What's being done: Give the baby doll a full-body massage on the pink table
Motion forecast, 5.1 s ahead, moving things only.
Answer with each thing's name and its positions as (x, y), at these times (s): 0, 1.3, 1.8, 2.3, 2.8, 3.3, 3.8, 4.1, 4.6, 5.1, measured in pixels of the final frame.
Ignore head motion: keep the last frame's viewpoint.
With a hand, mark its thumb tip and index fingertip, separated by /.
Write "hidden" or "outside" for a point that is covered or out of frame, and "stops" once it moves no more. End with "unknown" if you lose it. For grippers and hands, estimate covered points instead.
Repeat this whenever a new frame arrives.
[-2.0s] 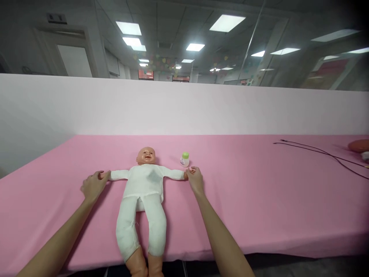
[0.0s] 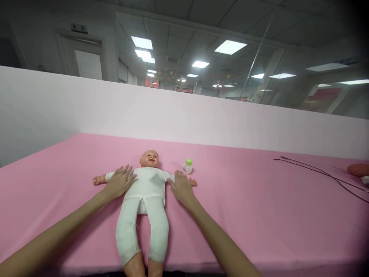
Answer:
left hand: (136, 177)/(135, 169) (121, 184)/(124, 183) (135, 156)/(132, 160) (128, 172)/(130, 171) (135, 159)/(132, 165) (122, 176)/(126, 174) (125, 160)/(123, 171) (125, 160)/(123, 169) (124, 183)/(127, 182) (130, 167)/(128, 173)
right hand: (166, 179)/(171, 172) (175, 192)/(170, 191) (168, 159)/(169, 163) (168, 169)/(167, 167) (167, 160)/(165, 162) (169, 176)/(166, 173) (168, 164)/(166, 165) (165, 161)/(164, 164) (167, 189)/(163, 184) (165, 168)/(166, 174)

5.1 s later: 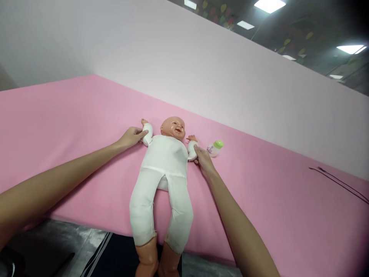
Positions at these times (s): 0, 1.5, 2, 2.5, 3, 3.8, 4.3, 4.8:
left hand: (152, 132)/(148, 138) (146, 149)/(143, 146) (137, 121)/(125, 108) (130, 129)/(130, 126) (220, 151)/(219, 146) (215, 136)/(225, 143) (195, 141)/(209, 147) (182, 158)/(184, 144)
right hand: (194, 144)/(190, 150) (193, 166)/(191, 161) (219, 148)/(215, 141) (216, 159)/(220, 164) (230, 157)/(228, 153) (210, 154)/(213, 135) (188, 162)/(195, 138) (173, 165)/(184, 141)

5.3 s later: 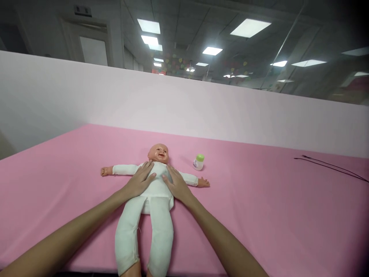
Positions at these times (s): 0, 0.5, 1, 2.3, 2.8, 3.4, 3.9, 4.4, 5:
left hand: (156, 172)/(155, 162) (153, 184)/(160, 174) (144, 169)/(146, 169) (148, 174)/(151, 177) (151, 175)/(156, 165) (149, 173)/(153, 171) (147, 172)/(152, 168) (145, 171)/(149, 169) (138, 163)/(141, 166)
right hand: (162, 175)/(165, 165) (158, 188)/(153, 176) (166, 174)/(165, 167) (162, 183)/(154, 180) (158, 181)/(153, 172) (162, 178)/(157, 172) (170, 170)/(166, 167) (170, 172)/(166, 170) (178, 167)/(175, 166)

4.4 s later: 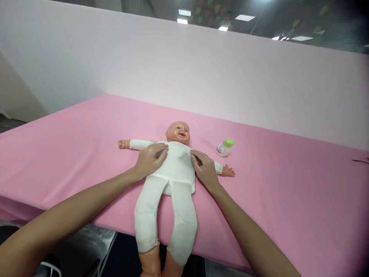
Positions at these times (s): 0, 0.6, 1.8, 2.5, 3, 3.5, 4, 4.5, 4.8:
left hand: (165, 151)/(169, 150) (157, 142)/(160, 144) unknown
right hand: (192, 156)/(187, 152) (202, 151)/(198, 149) (219, 160)/(224, 169) (225, 156)/(229, 163) (206, 148)/(207, 158) (222, 142)/(217, 145) (212, 145)/(207, 151) (207, 148)/(203, 156) (200, 151)/(198, 159)

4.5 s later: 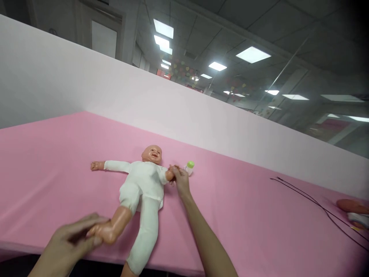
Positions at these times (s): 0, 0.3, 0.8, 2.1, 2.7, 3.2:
left hand: (107, 231)/(110, 223) (126, 196)/(127, 189) unknown
right hand: (172, 166)/(170, 173) (167, 168)/(166, 176) (184, 162)/(182, 166) (174, 164)/(172, 169) (170, 167)/(169, 173) (185, 165)/(185, 171)

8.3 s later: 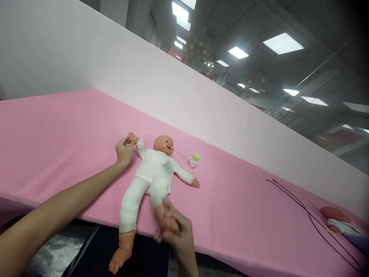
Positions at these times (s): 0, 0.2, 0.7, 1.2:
left hand: (136, 139)/(135, 145) (140, 141)/(138, 144) (141, 142)/(138, 147) (154, 158)/(152, 156)
right hand: (158, 235)/(160, 215) (151, 273)/(155, 242) (158, 223)/(160, 207) (165, 202)/(166, 192)

